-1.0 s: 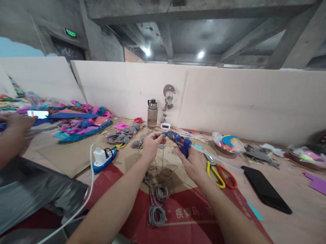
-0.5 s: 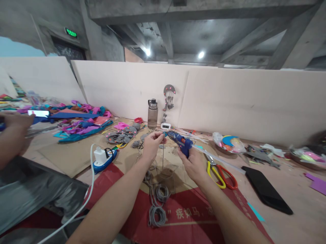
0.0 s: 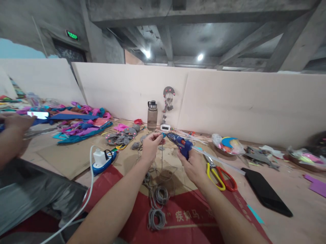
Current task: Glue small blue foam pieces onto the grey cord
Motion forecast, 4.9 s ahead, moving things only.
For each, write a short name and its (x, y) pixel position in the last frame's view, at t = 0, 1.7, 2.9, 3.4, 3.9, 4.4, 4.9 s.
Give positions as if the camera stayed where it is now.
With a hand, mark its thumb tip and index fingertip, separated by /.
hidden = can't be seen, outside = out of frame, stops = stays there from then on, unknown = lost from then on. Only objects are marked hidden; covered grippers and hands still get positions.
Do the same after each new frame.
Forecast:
blue hot glue gun: (180, 142) (186, 152) hidden hidden hidden hidden hidden
small blue foam piece: (164, 135) (170, 140) (176, 148) stops
thin grey cord: (162, 156) (165, 160) (173, 168) stops
left hand: (164, 135)/(163, 135) (169, 142)/(169, 141) (177, 146)/(176, 147) (176, 146)/(174, 146) (176, 147)/(175, 149) stops
right hand: (179, 151)/(178, 150) (185, 153)/(191, 157) (180, 147)/(181, 150) (180, 148)/(180, 150) (181, 147)/(180, 149) (180, 148)/(180, 151) (180, 148)/(180, 145)

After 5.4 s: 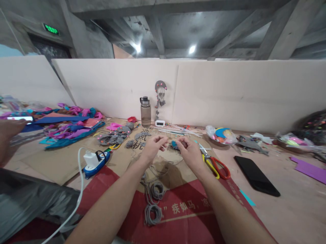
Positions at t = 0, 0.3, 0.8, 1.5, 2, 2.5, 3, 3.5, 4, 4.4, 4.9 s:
left hand: (168, 138)/(168, 141) (173, 145)/(171, 144) (175, 144)/(171, 145) (174, 144)/(172, 146) (172, 143)/(170, 145) (174, 144)/(171, 146) (175, 145)/(172, 144) (172, 142)/(168, 143) stops

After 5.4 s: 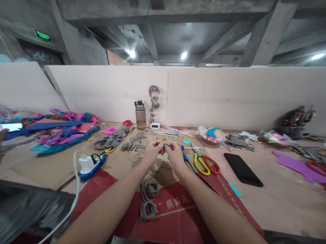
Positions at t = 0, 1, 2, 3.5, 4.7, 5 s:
blue hot glue gun: (183, 153) (183, 153) hidden (164, 139) (171, 145) (172, 146)
small blue foam piece: (165, 146) (156, 140) (153, 137) (152, 137) (152, 136) (157, 138)
thin grey cord: (162, 163) (157, 159) (160, 155) stops
left hand: (165, 144)/(163, 146) (156, 137)/(153, 140) (154, 135)/(152, 137) (152, 134)/(150, 137) (152, 134)/(150, 137) (156, 136)/(155, 138)
right hand: (164, 145)/(167, 146) (163, 151)/(160, 154) unknown

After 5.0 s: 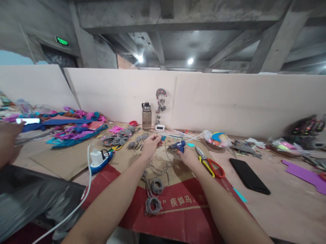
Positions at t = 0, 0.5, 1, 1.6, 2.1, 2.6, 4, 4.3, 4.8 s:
small blue foam piece: (163, 138) (169, 141) (170, 143) (175, 142) (176, 141) (176, 143) (172, 145) stops
thin grey cord: (166, 156) (168, 160) (168, 162) (176, 160) (174, 159) (168, 163) (165, 165) stops
left hand: (163, 136)/(161, 138) (166, 141)/(167, 142) (169, 141)/(168, 143) (171, 141)/(170, 142) (166, 140)/(164, 145) (169, 143)/(167, 145) (174, 146)/(170, 145) (171, 148)/(171, 146) (172, 148)/(170, 148)
right hand: (180, 151)/(182, 150) (169, 145)/(172, 140) (171, 142)/(171, 143) (176, 140)/(178, 144) (177, 140)/(179, 144) (176, 141)/(180, 146) (174, 145)/(173, 147) stops

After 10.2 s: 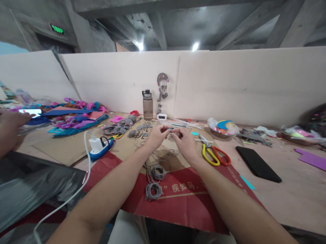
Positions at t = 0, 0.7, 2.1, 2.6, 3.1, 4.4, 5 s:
blue hot glue gun: (176, 137) (176, 137) (176, 137) (181, 137) (185, 128) (178, 122) (177, 122)
small blue foam piece: (171, 131) (173, 130) (170, 127) (166, 124) (163, 122) (159, 119) (159, 119)
thin grey cord: (165, 153) (166, 153) (165, 153) (167, 150) (167, 149) (166, 145) (166, 145)
left hand: (171, 130)/(171, 130) (172, 130)/(172, 130) (171, 126)/(169, 127) (169, 125)/(167, 124) (166, 123)/(162, 125) (161, 120)/(159, 121) (162, 120)/(159, 122)
right hand: (173, 133)/(171, 133) (176, 130)/(175, 131) (170, 138)/(167, 143) (182, 139)/(184, 141) (184, 137)/(184, 137) (177, 130)/(177, 129) (176, 130)/(177, 130)

